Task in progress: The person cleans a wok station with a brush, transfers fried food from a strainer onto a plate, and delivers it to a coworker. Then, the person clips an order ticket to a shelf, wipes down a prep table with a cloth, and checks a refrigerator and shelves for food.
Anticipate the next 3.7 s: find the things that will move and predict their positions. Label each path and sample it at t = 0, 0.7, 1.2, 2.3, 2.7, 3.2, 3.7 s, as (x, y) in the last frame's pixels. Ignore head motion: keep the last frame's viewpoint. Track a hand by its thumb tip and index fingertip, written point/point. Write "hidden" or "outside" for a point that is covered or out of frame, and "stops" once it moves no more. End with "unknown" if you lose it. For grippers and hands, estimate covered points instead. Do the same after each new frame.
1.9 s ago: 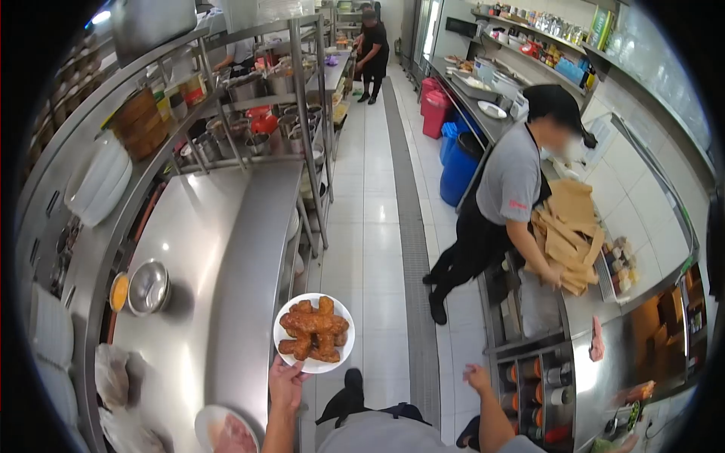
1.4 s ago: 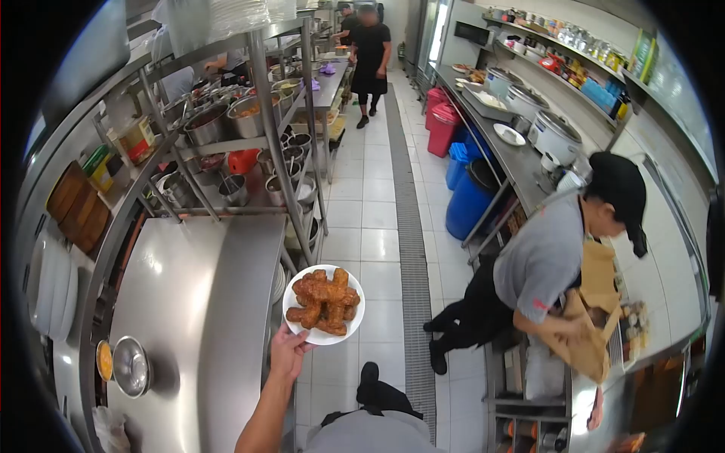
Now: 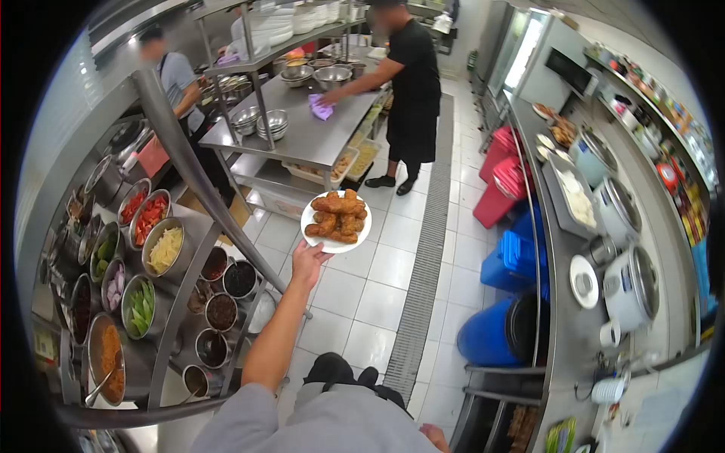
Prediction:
white plate of fried food: (336, 221) (322, 171) (317, 169) (319, 144) (323, 131) stops
left hand: (320, 244)/(316, 232) (313, 175)/(309, 171) (314, 169)/(308, 168) (325, 142)/(316, 143) (325, 134)/(320, 138) (358, 314)/(354, 320) (364, 310)/(353, 312)
right hand: (424, 427)/(423, 424) (435, 313)/(434, 314) (440, 247)/(439, 250) (428, 195)/(426, 198) (383, 181)/(380, 182) (399, 188)/(388, 189) (441, 195)/(440, 194)

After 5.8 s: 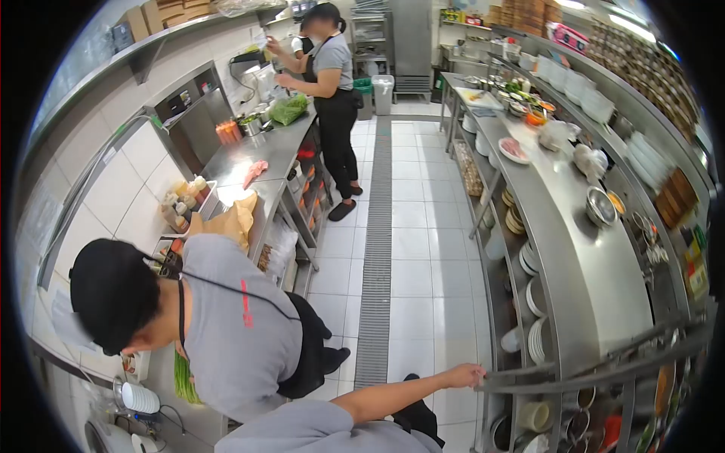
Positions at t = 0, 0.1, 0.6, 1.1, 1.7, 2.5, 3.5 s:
white paper order ticket: hidden hidden (321, 74) (321, 74) (321, 74) (414, 100) (430, 51)
left hand: (479, 381)/(485, 375) (466, 364)/(471, 357) (423, 268)/(423, 265) (341, 266)/(339, 267) (363, 163)/(363, 169) (412, 108)/(409, 108) (432, 72)/(436, 73)
right hand: outside/(487, 452) (495, 433)/(502, 426) (472, 278)/(474, 272) (480, 325)/(478, 332) (456, 163)/(457, 162) (470, 166)/(470, 167) (440, 75)/(442, 77)

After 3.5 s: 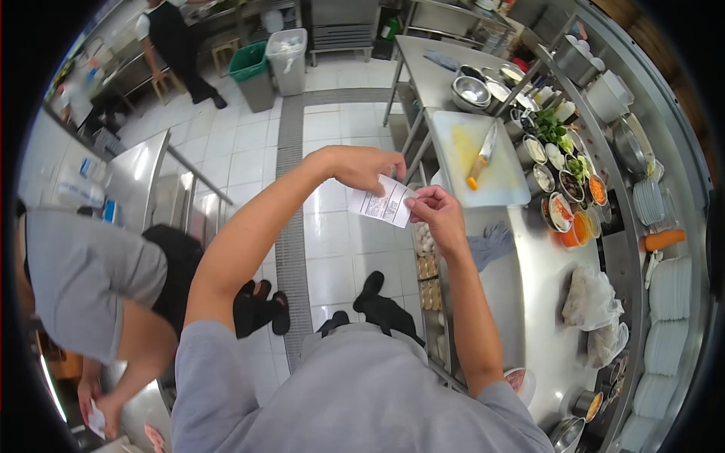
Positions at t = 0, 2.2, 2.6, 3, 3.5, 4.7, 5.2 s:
blue-gray wiping cloth: (442, 60) (442, 60) (442, 60) (442, 60) (442, 60) hidden (458, 19)

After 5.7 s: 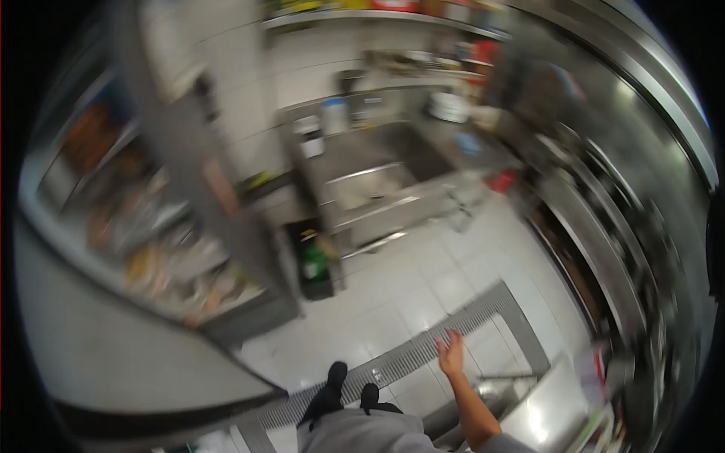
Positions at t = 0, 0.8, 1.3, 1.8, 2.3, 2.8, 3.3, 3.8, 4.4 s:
refrigerator door: hidden (91, 381) (78, 364) (86, 379) (76, 361) (67, 357) (67, 357) (67, 357) hidden

